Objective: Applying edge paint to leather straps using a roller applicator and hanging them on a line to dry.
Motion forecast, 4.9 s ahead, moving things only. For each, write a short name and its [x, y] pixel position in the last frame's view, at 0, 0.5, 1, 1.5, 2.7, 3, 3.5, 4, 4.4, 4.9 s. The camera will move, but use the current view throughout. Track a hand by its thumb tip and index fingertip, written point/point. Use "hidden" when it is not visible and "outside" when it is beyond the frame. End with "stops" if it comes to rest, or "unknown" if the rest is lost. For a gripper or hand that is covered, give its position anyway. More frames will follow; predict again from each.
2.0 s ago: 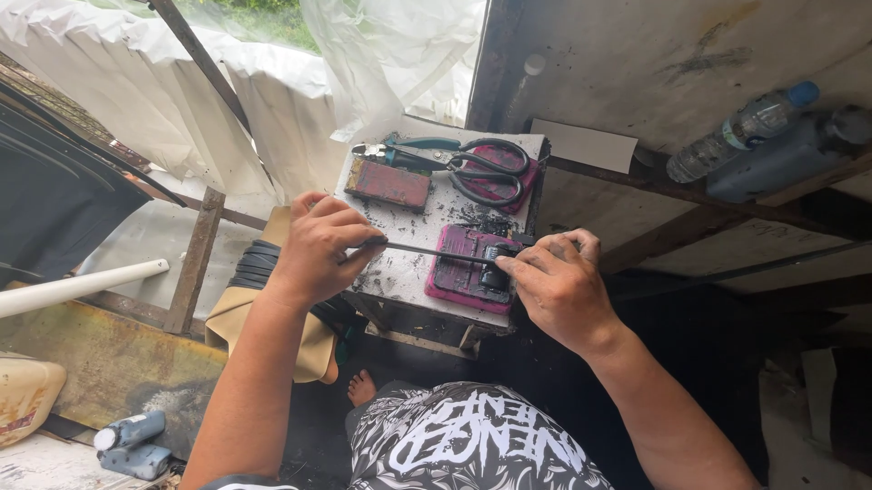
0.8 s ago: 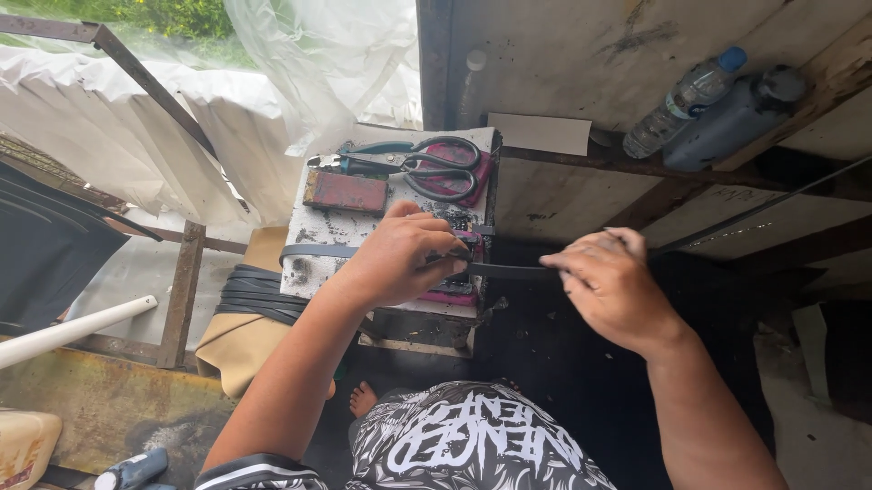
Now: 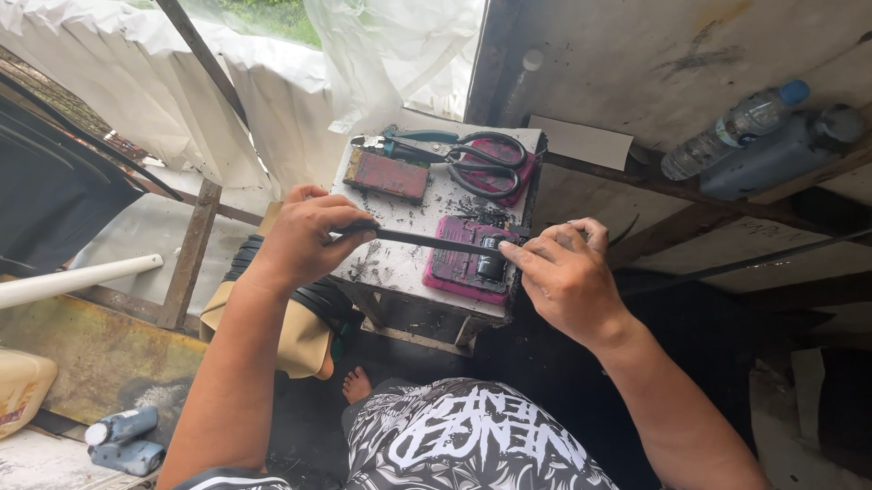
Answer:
black leather strap: [436, 242] [467, 251] [542, 271] [558, 281] [473, 251] [529, 263] [565, 276] [543, 272] [455, 243] [481, 250]
left hand: [372, 234]/[374, 223] [403, 233]/[401, 233] [470, 252]/[467, 253] [507, 263]/[499, 256] [414, 237]/[410, 237] [459, 246]/[454, 248] [503, 255]/[494, 253] [515, 257]/[511, 253] [383, 234]/[387, 221] [416, 235]/[411, 237]
right hand: [525, 262]/[504, 252] [548, 272]/[529, 265] [624, 296]/[605, 290] [632, 293]/[609, 286] [559, 269]/[540, 263] [611, 284]/[591, 278] [643, 297]/[627, 289] [582, 277]/[560, 265] [546, 263]/[527, 254] [569, 270]/[550, 264]

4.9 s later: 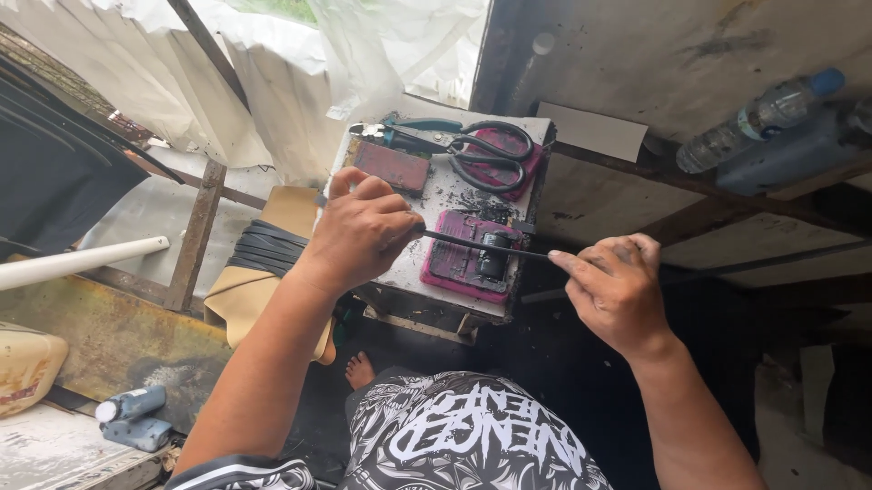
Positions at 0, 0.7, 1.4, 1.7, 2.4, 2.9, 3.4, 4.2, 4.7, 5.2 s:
black leather strap: [485, 246] [574, 263] [534, 258] [454, 237] [466, 244] [549, 269] [579, 276] [507, 249] [448, 238] [513, 259]
left hand: [417, 229]/[413, 231] [506, 246]/[498, 237] [495, 245]/[495, 236] [378, 225]/[379, 208] [390, 226]/[392, 223] [465, 247]/[460, 250] [506, 247]/[500, 241] [440, 238]/[443, 218] [371, 222]/[373, 214] [428, 234]/[422, 236]
right hand: [576, 268]/[556, 262] [653, 292]/[643, 274] [589, 268]/[565, 257] [552, 258]/[536, 248] [557, 266]/[538, 260] [638, 299]/[617, 290] [666, 301]/[648, 292] [585, 267]/[561, 256] [546, 262]/[523, 257] [607, 287]/[587, 279]

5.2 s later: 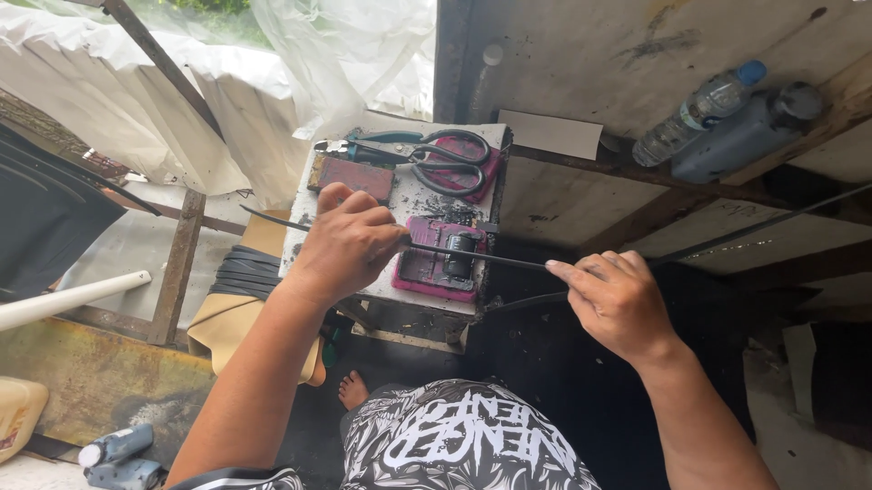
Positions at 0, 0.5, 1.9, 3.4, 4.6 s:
black leather strap: [482, 257] [543, 270] [472, 242] [514, 265] [575, 279]
left hand: [400, 240]/[394, 243] [465, 257]/[449, 254] [387, 224]/[386, 213] [419, 246]/[408, 252] [469, 255]/[459, 250]
right hand: [574, 277]/[554, 271] [633, 296]/[613, 284] [569, 261]/[550, 257] [633, 290]/[603, 281] [700, 318]/[673, 302]

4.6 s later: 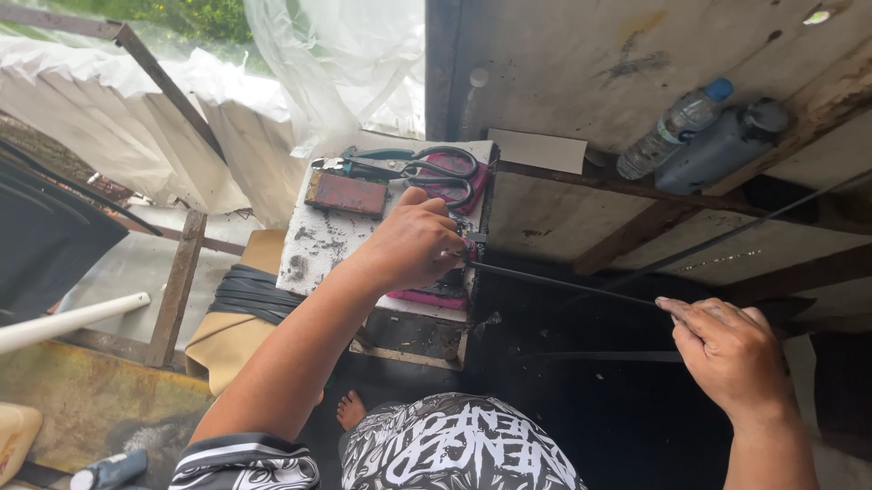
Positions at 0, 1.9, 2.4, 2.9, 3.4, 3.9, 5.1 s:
black leather strap: [565, 284] [716, 352] [845, 473] outside outside outside outside
right hand: [688, 320]/[661, 305] [760, 381]/[755, 370] outside outside outside outside unknown

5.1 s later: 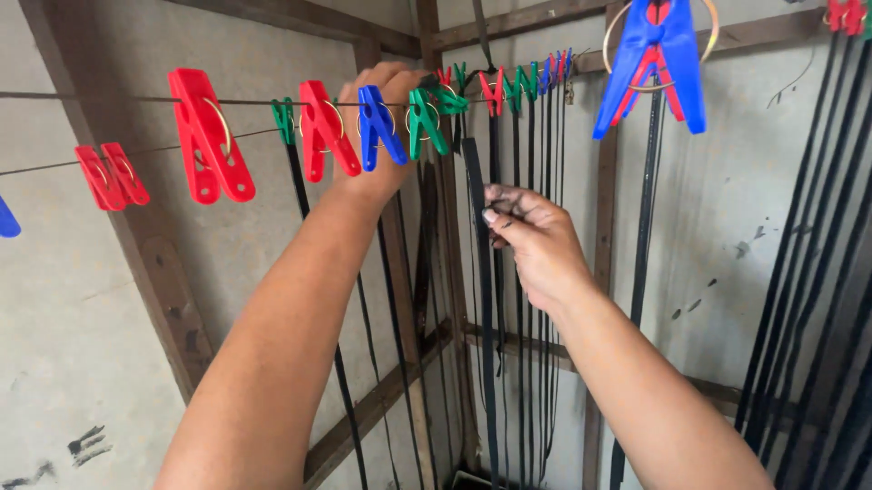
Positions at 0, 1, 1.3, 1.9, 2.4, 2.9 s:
black leather strap: [486, 320] [501, 310] [499, 312] [478, 298] [477, 310] [479, 320]
green clothespin: [447, 101] [455, 96] [464, 96] [467, 97] [471, 95] [464, 91]
left hand: [421, 95]/[426, 76] [432, 82]/[454, 56] [456, 83]/[464, 81] [464, 81]/[466, 93] [462, 77]/[472, 87] [446, 74]/[463, 68]
right hand: [489, 217]/[486, 193] [491, 193]/[490, 168] [488, 195]/[486, 175] [497, 311]/[486, 298] [504, 385]/[489, 372] [508, 416]/[493, 411]

